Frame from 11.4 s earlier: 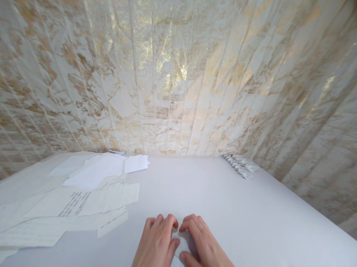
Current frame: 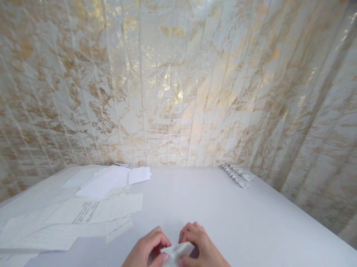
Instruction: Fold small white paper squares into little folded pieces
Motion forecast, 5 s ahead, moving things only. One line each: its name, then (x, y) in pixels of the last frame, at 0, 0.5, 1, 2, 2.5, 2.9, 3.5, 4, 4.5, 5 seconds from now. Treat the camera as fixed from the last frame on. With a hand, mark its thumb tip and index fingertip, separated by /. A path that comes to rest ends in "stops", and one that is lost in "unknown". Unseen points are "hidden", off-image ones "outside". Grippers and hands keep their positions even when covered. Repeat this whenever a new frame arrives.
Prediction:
small white paper square: (176, 254) (173, 250) (171, 244) (168, 245) (170, 244) (174, 243) (173, 243) (171, 242) stops
right hand: (180, 266)/(180, 254) (188, 244)/(185, 248) (183, 245)/(185, 249) (168, 251)/(168, 254) (185, 246)/(182, 245) (186, 244)/(181, 246) (186, 241)/(183, 247) (180, 247)/(175, 248) (180, 251)/(173, 246) (179, 252)/(172, 246)

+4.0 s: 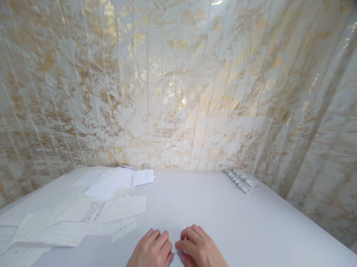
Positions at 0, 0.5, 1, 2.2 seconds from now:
right hand: (182, 250)/(178, 251) (183, 254)/(176, 248) (182, 255)/(175, 249) (173, 248)/(177, 252)

